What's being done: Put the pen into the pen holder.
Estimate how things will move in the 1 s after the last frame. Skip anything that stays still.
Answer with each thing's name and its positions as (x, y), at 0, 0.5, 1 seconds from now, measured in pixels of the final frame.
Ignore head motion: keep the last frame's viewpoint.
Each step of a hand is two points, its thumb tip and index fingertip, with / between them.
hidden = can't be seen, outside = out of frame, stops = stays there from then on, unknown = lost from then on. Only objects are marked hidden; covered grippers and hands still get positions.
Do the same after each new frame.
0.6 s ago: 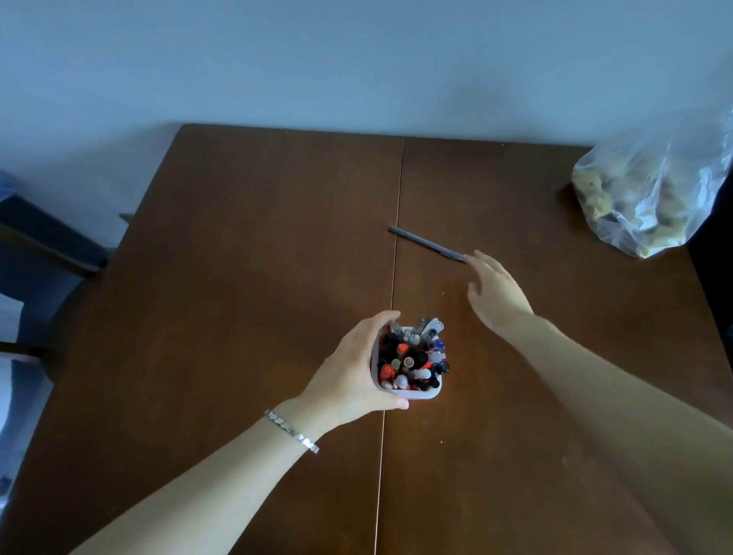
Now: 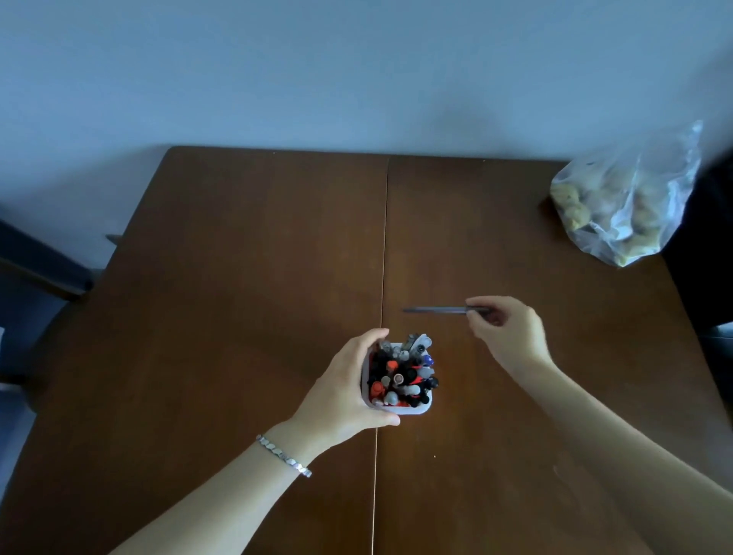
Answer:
dark gray pen: (447, 309) (438, 362) (411, 367)
right hand: (472, 310)/(465, 300) (455, 337)/(442, 339) (419, 356)/(411, 341)

